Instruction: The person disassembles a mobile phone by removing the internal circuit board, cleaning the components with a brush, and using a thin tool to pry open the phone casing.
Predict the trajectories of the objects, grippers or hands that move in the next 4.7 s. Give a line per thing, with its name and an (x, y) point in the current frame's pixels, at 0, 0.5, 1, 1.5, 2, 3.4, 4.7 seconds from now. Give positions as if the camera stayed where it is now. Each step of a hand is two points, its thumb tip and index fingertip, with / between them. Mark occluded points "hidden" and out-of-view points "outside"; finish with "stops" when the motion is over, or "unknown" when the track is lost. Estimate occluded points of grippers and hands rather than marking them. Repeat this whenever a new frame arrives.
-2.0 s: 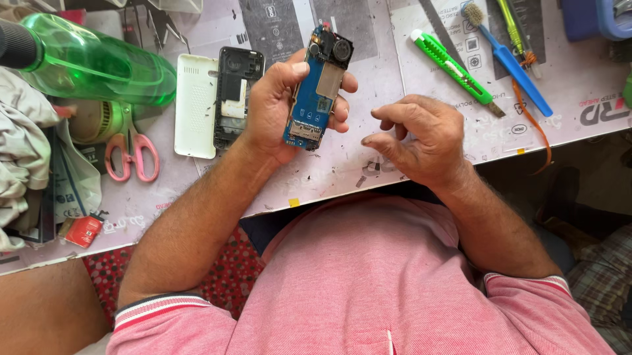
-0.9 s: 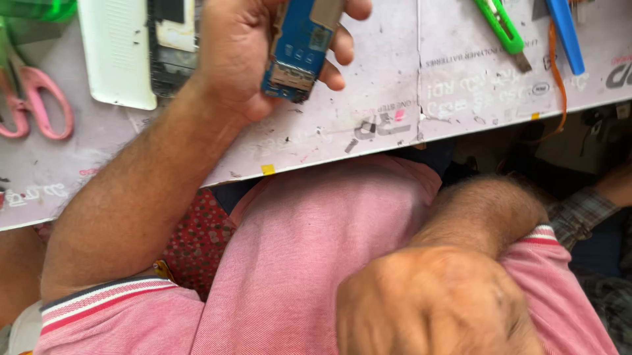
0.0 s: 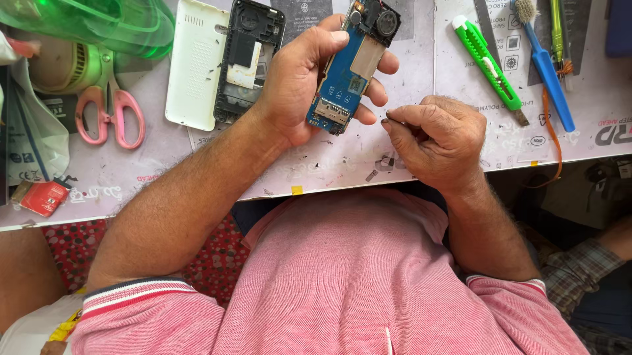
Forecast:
blue phone circuit board: (353, 67) (358, 70) (361, 72) (359, 77) (358, 84) (369, 96) (375, 109)
green utility knife: (489, 67) (489, 67) (489, 67) (489, 67) (489, 67) (545, 63) (531, 33)
left hand: (336, 33)/(371, 32) (342, 33)/(383, 28) (349, 34)/(387, 27) (349, 40)/(389, 32) (361, 63)/(384, 45) (374, 89)/(403, 70) (384, 102)/(407, 93)
right hand: (386, 118)/(395, 116) (388, 118)/(399, 116) (391, 117)/(403, 112) (393, 116)/(401, 110) (482, 72)/(501, 60) (490, 65)/(492, 54) (473, 58)/(470, 53)

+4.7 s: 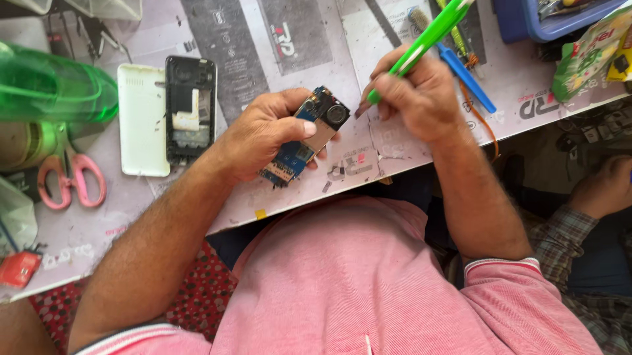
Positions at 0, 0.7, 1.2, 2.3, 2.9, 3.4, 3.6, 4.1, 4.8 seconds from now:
blue phone circuit board: (305, 137) (320, 127) (321, 124) (312, 122) (318, 122) (326, 124) (326, 124) (325, 125) (334, 118)
green utility knife: (420, 46) (398, 67) (442, 88) (437, 110) (427, 119) stops
left hand: (310, 130)/(331, 117) (315, 137)/(317, 109) (301, 138)/(323, 112) (304, 136)/(336, 105) (311, 147)/(333, 112) (318, 147)/(336, 111) (318, 145)/(336, 110) (318, 146)/(336, 110) (330, 140)/(329, 107)
right hand: (379, 76)/(377, 73) (411, 50)/(400, 54) (376, 115)/(388, 102) (370, 119)/(380, 104) (365, 130)/(367, 118) (361, 128)/(369, 115) (360, 128)/(368, 115) (363, 130)/(370, 119) (366, 121)/(376, 109)

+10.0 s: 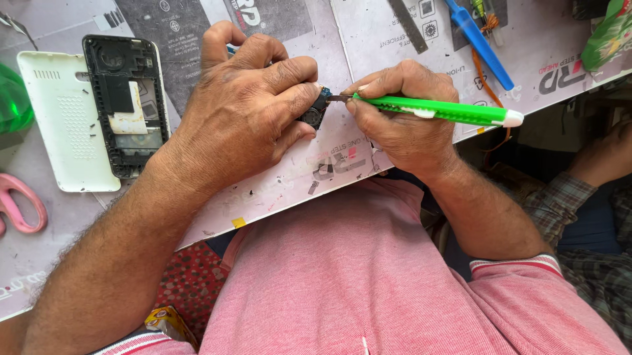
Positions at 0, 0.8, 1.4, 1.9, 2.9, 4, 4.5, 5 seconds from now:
blue phone circuit board: (316, 109) (317, 107) (317, 105) (315, 106) (316, 108) (309, 102) (295, 106) (301, 108)
green utility knife: (431, 108) (433, 106) (434, 109) (436, 104) (440, 105) (462, 123) (417, 86) (371, 79)
left hand: (311, 136)/(317, 90) (310, 135)/(317, 90) (309, 132)/(317, 90) (311, 133)/(317, 87) (308, 137)/(316, 89) (289, 120)/(314, 75) (270, 120)/(284, 81) (277, 118)/(285, 86)
right hand: (352, 97)/(372, 91) (354, 95)/(372, 92) (353, 99)/(372, 94) (357, 90)/(375, 90) (357, 90)/(378, 87) (377, 95)/(404, 84) (386, 135)/(401, 60) (376, 123)/(381, 68)

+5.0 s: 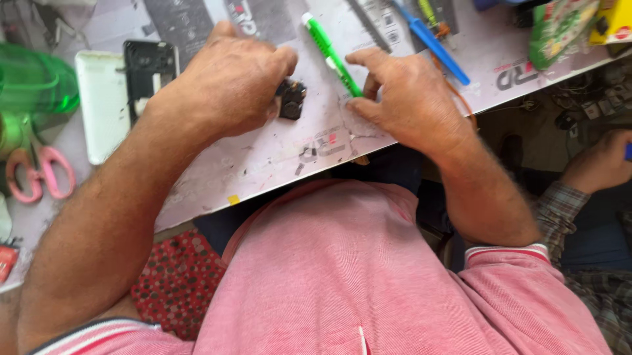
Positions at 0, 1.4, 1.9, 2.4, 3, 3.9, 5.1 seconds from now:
blue phone circuit board: (288, 97) (260, 127) (259, 120) (259, 123) (257, 123) stops
green utility knife: (333, 56) (350, 18) stops
blue toothbrush: (431, 41) (342, 61) (344, 84) (351, 93) (342, 97) (351, 80) (332, 81)
left hand: (269, 105)/(275, 78) (255, 81)/(302, 69) (259, 77)/(299, 70) (266, 84)/(297, 76) (264, 82)/(297, 78) (258, 83)/(291, 81) (265, 87)/(293, 87)
right hand: (351, 106)/(349, 59) (347, 59)/(352, 44) (356, 101)/(344, 76) (357, 98)/(332, 86) (354, 103)/(331, 92) (357, 82)/(343, 76) (340, 77)/(330, 81)

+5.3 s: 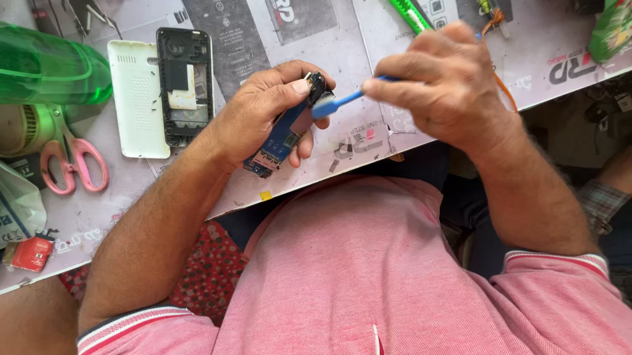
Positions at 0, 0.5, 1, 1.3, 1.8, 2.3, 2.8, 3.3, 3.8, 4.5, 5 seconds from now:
blue toothbrush: (377, 84) (380, 80) (388, 63) (387, 77) (398, 71) (390, 80) (384, 68) (376, 80) (379, 67) (377, 80) (385, 65)
left hand: (301, 83)/(330, 85) (292, 73)/(325, 79) (292, 71)/(324, 78) (287, 69)/(321, 75) (286, 68)/(324, 77) (294, 78)/(327, 89) (295, 80)/(323, 87) (298, 81)/(326, 85) (299, 81)/(328, 86) (302, 79)/(331, 83) (299, 79)/(323, 88)
right hand: (382, 78)/(370, 87) (390, 78)/(376, 86) (390, 60)/(372, 67) (395, 75)/(380, 81) (395, 66)/(391, 74) (395, 70)/(381, 77) (397, 59)/(377, 73) (375, 78)/(370, 83) (383, 66)/(372, 78) (383, 75)/(368, 88) (386, 65)/(373, 76)

